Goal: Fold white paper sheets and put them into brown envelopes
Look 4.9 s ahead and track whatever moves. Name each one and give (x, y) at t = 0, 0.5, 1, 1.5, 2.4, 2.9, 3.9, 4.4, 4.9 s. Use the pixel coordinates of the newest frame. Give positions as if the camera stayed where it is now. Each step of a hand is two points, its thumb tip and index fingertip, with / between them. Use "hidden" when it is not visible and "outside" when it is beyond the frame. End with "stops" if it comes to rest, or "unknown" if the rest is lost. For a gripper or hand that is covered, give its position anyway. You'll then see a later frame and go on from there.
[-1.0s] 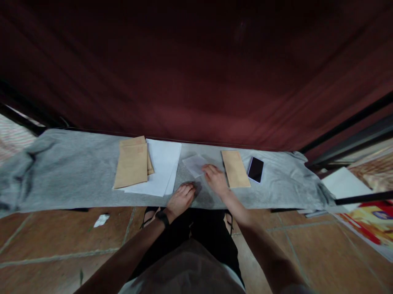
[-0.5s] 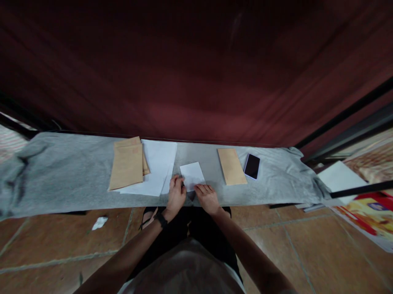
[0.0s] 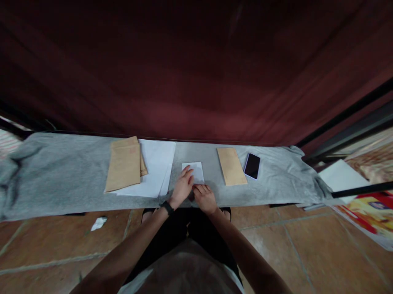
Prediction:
left hand: (192, 178)/(195, 172) (201, 173)/(203, 166) (192, 194)/(196, 185) (183, 194)/(192, 186) (183, 196)/(193, 188) (197, 181)/(201, 173) (192, 195)/(196, 185) stops
right hand: (195, 193)/(192, 191) (194, 192)/(192, 191) (195, 192)/(191, 189) (196, 191)/(192, 184) (199, 185)/(198, 175) (199, 195)/(197, 185) (210, 217)/(203, 215) unknown

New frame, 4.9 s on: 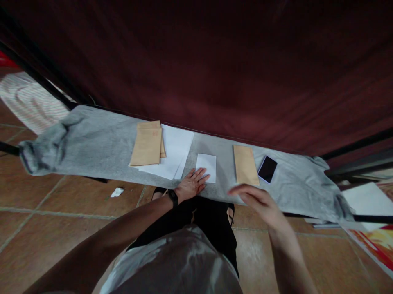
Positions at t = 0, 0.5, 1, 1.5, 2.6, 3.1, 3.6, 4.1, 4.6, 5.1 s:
folded white paper: (206, 167) (205, 168) (205, 167) (206, 167) (206, 168) (206, 168) (208, 171) (207, 179) (203, 181) (210, 167)
left hand: (204, 186)/(209, 177) (204, 188)/(210, 180) (204, 189)/(210, 182) (205, 190)/(211, 182) (203, 159)/(205, 154) (201, 157)/(199, 159) (199, 170)/(195, 172) (201, 168)/(196, 172) (202, 165)/(201, 167) (201, 171)/(199, 163)
right hand: (236, 198)/(228, 192) (206, 172)/(204, 165) (198, 167)/(195, 161) (207, 163)/(209, 154) (212, 189)/(210, 179) (215, 184)/(217, 174) (216, 178)/(213, 178) (219, 183)/(217, 182) (217, 184)/(215, 184) (219, 177)/(220, 179)

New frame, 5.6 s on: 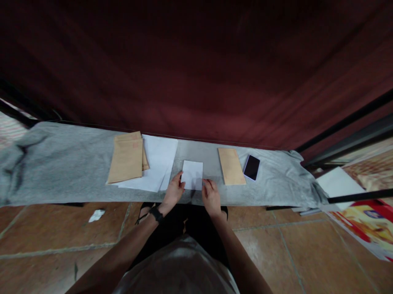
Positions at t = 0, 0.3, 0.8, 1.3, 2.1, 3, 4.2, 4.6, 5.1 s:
left hand: (184, 183)/(184, 173) (185, 182)/(186, 175) (200, 176)/(202, 168) (195, 188)/(200, 178) (190, 205)/(194, 191) (190, 206)/(194, 192) (188, 175)/(189, 171) (190, 176)/(188, 176) (184, 173)/(178, 177)
right hand: (204, 187)/(201, 181) (197, 192)/(194, 183) (196, 195)/(195, 185) (198, 200)/(196, 190) (194, 191)/(191, 183) (193, 191)/(192, 179) (200, 193)/(202, 181) (204, 187)/(202, 186) (207, 188)/(207, 188)

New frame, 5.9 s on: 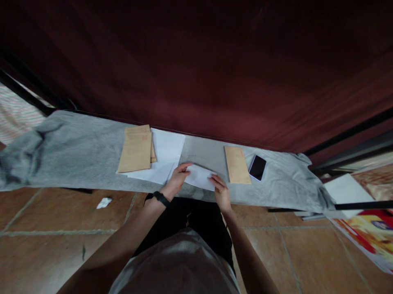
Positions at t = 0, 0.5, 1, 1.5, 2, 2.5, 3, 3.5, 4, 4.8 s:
left hand: (192, 173)/(192, 166) (195, 171)/(200, 165) (195, 173)/(208, 162) (206, 187)/(210, 177) (205, 187)/(210, 178) (201, 179)/(204, 170) (205, 178)/(209, 169) (202, 175)/(203, 165) (193, 177)/(194, 168) unknown
right hand: (216, 187)/(208, 180) (213, 190)/(207, 180) (218, 180)/(216, 183) (215, 176)/(215, 178) (216, 180)/(218, 173) (204, 187)/(209, 176) (204, 188)/(210, 177) (204, 188)/(210, 177) (209, 180)/(211, 172) (207, 181)/(210, 172)

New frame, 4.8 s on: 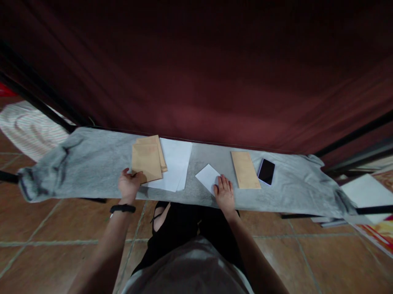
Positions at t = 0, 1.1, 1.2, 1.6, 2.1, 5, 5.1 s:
brown envelope: hidden (185, 182) (187, 185) (196, 187) (200, 204) (186, 208) (181, 202)
right hand: (216, 187)/(219, 178) (197, 201)/(194, 194) (199, 199)/(197, 195) (213, 197)/(209, 193) (218, 209)/(212, 204) (211, 220)/(208, 212) unknown

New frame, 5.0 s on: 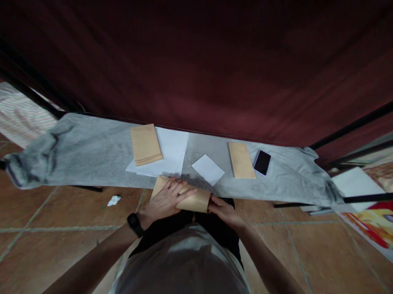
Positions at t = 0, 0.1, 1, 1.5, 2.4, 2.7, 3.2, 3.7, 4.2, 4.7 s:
folded white paper: (208, 170) (208, 170) (212, 166) (217, 167) (211, 171) (214, 169) (211, 175) (212, 176) stops
brown envelope: (181, 195) (176, 190) (167, 182) (170, 184) (166, 186) (167, 185) (166, 182) (167, 182) (168, 180) (174, 180)
left hand: (179, 204)/(195, 190) (175, 198)/(189, 182) (170, 192)/(173, 169) (173, 194)/(176, 171) (170, 196)/(172, 173) (170, 196)/(172, 172) (173, 193)/(172, 171) (175, 194)/(172, 171) (175, 189)/(172, 168) (181, 191)/(179, 169)

